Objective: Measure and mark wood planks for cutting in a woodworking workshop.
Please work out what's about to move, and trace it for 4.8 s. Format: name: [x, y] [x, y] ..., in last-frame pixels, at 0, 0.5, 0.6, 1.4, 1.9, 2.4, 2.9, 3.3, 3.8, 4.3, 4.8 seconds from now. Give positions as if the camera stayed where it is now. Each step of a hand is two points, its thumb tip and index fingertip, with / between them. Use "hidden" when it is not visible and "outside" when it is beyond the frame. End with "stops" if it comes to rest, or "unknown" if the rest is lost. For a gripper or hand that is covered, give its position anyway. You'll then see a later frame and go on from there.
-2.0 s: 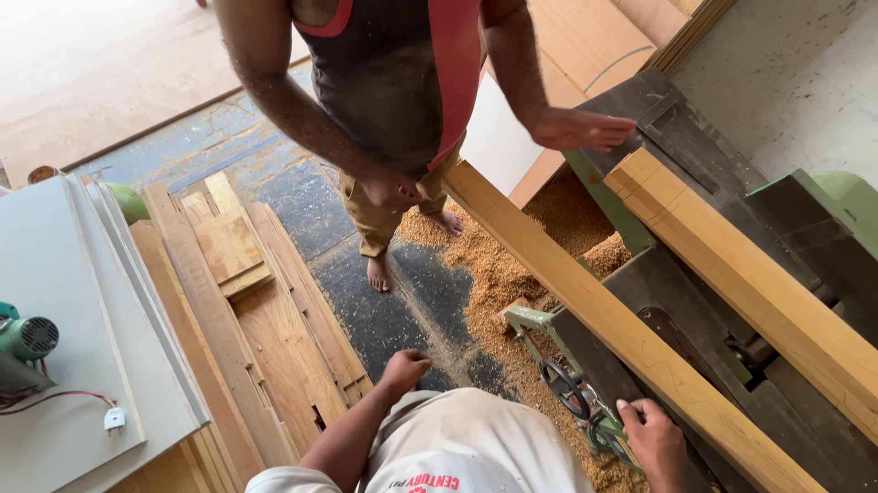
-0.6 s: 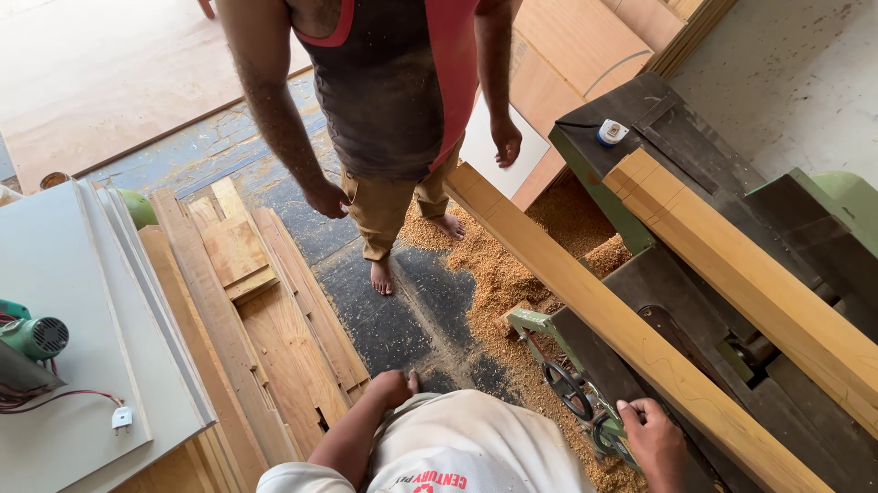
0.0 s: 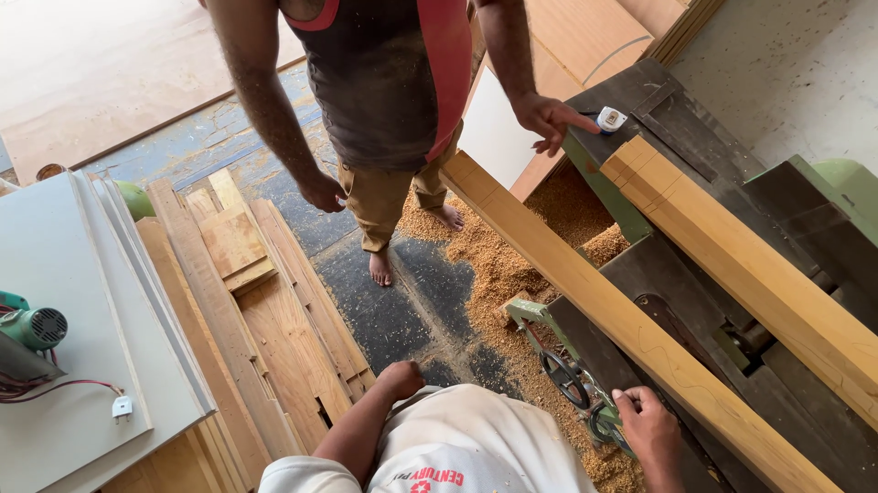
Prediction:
long narrow wooden beam: [642, 337] [642, 337] [642, 337] [642, 337] [642, 337] [642, 337] [659, 377] [635, 372] [742, 413] stops
left hand: [422, 376]/[414, 380] [407, 384]/[401, 381] [409, 381]/[402, 380] [415, 360]/[403, 375] [413, 404]/[412, 399] [454, 393]/[445, 388] [433, 435]/[423, 432] [418, 462]/[409, 459] [414, 464]/[407, 462] [419, 472]/[410, 469] [440, 480]/[431, 478]
right hand: [615, 393]/[623, 405] [620, 393]/[629, 404] [620, 391]/[629, 402] [620, 385]/[628, 396] [623, 410]/[633, 417] [633, 437]/[644, 437] [631, 409]/[673, 366] [626, 397]/[664, 356] [636, 380]/[654, 361] [621, 399]/[637, 369] [628, 449]/[630, 421]

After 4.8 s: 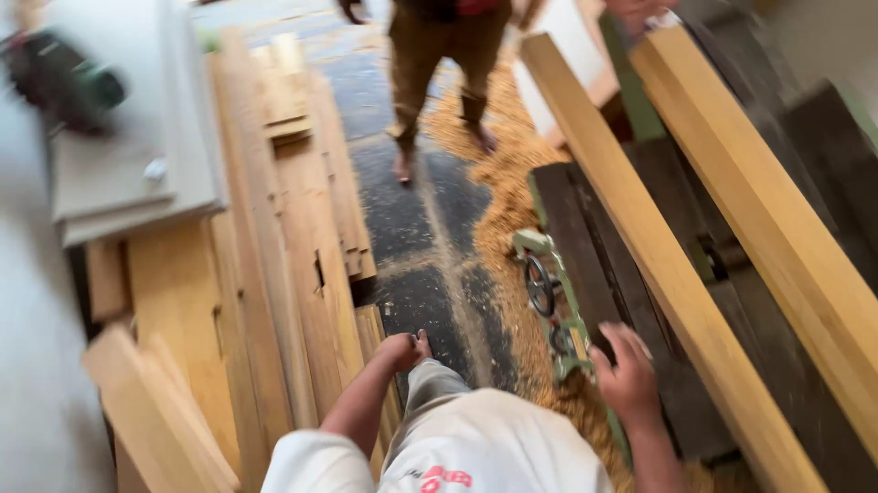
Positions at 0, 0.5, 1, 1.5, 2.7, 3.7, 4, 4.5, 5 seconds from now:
long narrow wooden beam: [665, 274] [562, 233] [582, 257] [587, 254] [641, 269] [623, 180] [620, 175] [616, 182] [613, 182]
left hand: [420, 350]/[413, 347] [454, 397]/[448, 394] [439, 391]/[430, 384] [443, 400]/[436, 394] [608, 310]/[584, 279] [624, 221]/[575, 197] stops
right hand: [595, 349]/[606, 327] [643, 396]/[685, 370] [632, 390]/[668, 356] [633, 390]/[669, 353] [629, 403]/[672, 366] [628, 377]/[676, 336] [629, 376]/[677, 334] [634, 377]/[678, 337] [631, 367]/[670, 329]

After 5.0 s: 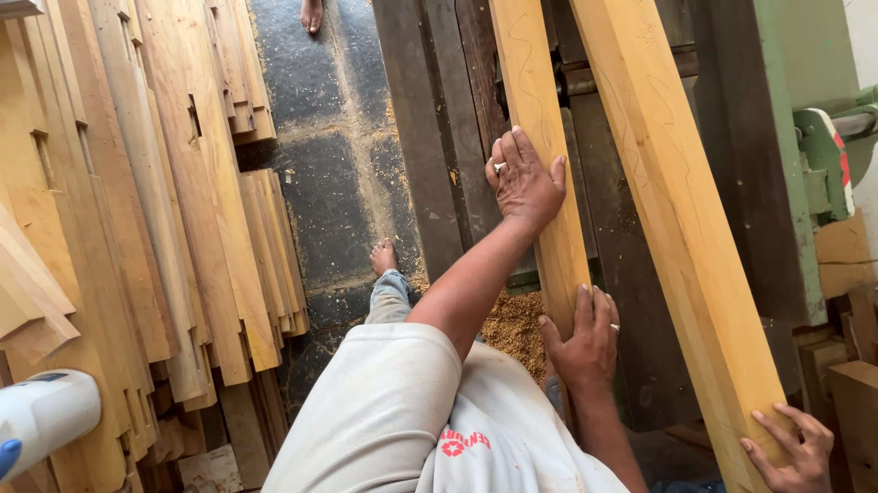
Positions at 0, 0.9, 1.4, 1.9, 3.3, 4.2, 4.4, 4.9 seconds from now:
long narrow wooden beam: [542, 137] [530, 147] [531, 148] [533, 138] [539, 139] [536, 149] [539, 147] [568, 162]
left hand: [560, 161]/[510, 128] [515, 231]/[496, 183] [507, 251]/[492, 203] [507, 249]/[494, 203] [504, 252]/[496, 212] [503, 250]/[494, 212] [504, 246]/[496, 209] [440, 246]/[441, 186]
right hand: [543, 321]/[585, 285] [540, 313]/[579, 278] [538, 311]/[581, 276] [533, 308]/[590, 272] [541, 305]/[595, 268] [545, 303]/[595, 266] [552, 307]/[600, 269] [592, 303]/[640, 273]

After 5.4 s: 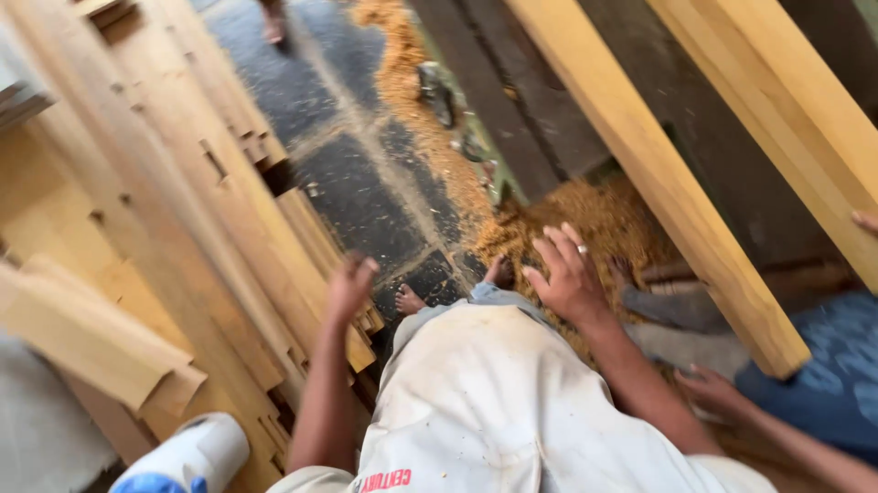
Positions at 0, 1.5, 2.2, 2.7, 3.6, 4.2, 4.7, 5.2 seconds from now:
short wide yellowish board: [85, 340] outside [41, 321] [351, 208] [482, 287] [511, 247] [506, 254] [498, 251]
white pen: hidden hidden hidden hidden hidden hidden [507, 299] [528, 338]
left hand: [371, 267]/[359, 257] [152, 379]/[92, 406] [178, 396]/[227, 358] [343, 303]/[354, 296] [425, 233]/[431, 226] [445, 214]/[451, 185] [445, 209]/[452, 191] [445, 206]/[451, 190]
right hand: [527, 271]/[537, 241] [484, 256]/[489, 234] [232, 279]/[214, 286] [393, 259]/[413, 187] [614, 307]/[628, 298] [624, 368]/[628, 354] [494, 276]/[497, 264] [519, 308]/[522, 298]

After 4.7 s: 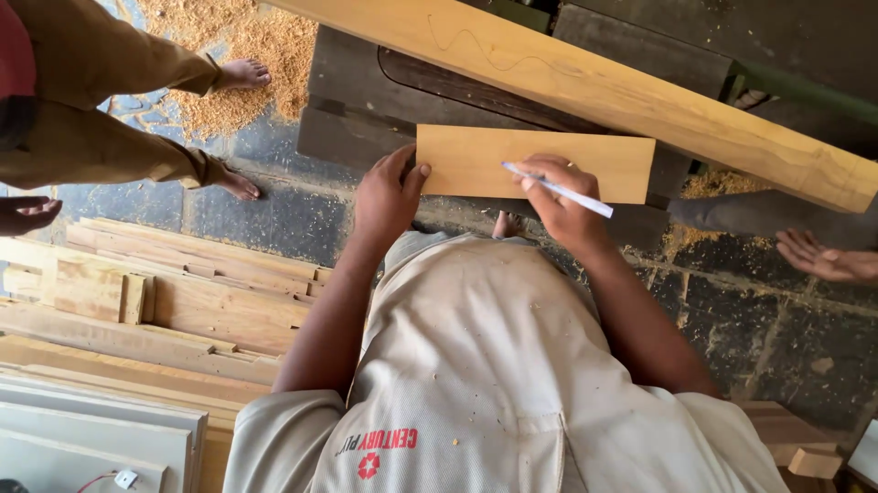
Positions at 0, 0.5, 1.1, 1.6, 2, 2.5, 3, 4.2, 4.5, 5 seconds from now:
short wide yellowish board: [535, 164] [521, 170] [535, 159] [535, 178] [536, 187] [539, 207] [454, 203] hidden hidden hidden
white pen: [558, 189] [608, 200] [693, 197] [639, 208] [588, 201] [685, 198] [633, 134] [418, 449] outside outside
left hand: [424, 166]/[412, 144] [421, 164]/[409, 144] [419, 170]/[394, 130] [425, 178]/[407, 139] [425, 183]/[410, 146] [424, 197]/[401, 160] [430, 134]/[403, 103] outside outside outside
right hand: [526, 181]/[518, 168] [574, 183]/[568, 172] [656, 178]/[672, 162] [604, 191]/[601, 168] [542, 188]/[532, 176] [648, 186]/[661, 161] [606, 137]/[630, 119] [429, 460]/[410, 447] outside outside

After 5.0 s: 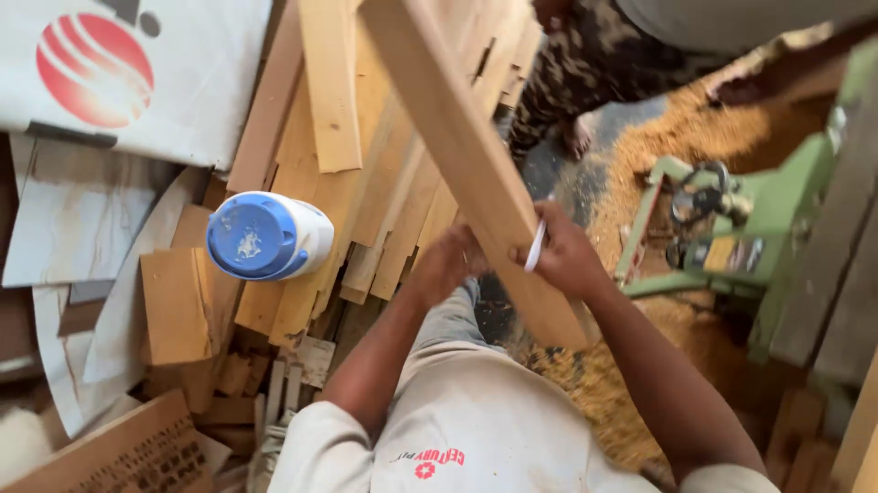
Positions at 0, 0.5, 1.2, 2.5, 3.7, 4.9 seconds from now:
medium pinkish-brown board: [466, 157] [456, 201] [444, 204] [483, 201] [577, 219] hidden
white pen: [536, 244] [590, 303] [598, 344] [561, 330] [716, 413] hidden
left hand: [460, 228]/[485, 209] [461, 192]/[489, 188] [452, 185]/[471, 182] [426, 170]/[488, 187] [512, 173]/[567, 199] [369, 178]/[347, 174]
right hand: [515, 246]/[526, 212] [566, 288]/[557, 265] [575, 313]/[565, 304] [544, 291]/[543, 281] [699, 375]/[703, 362] unknown

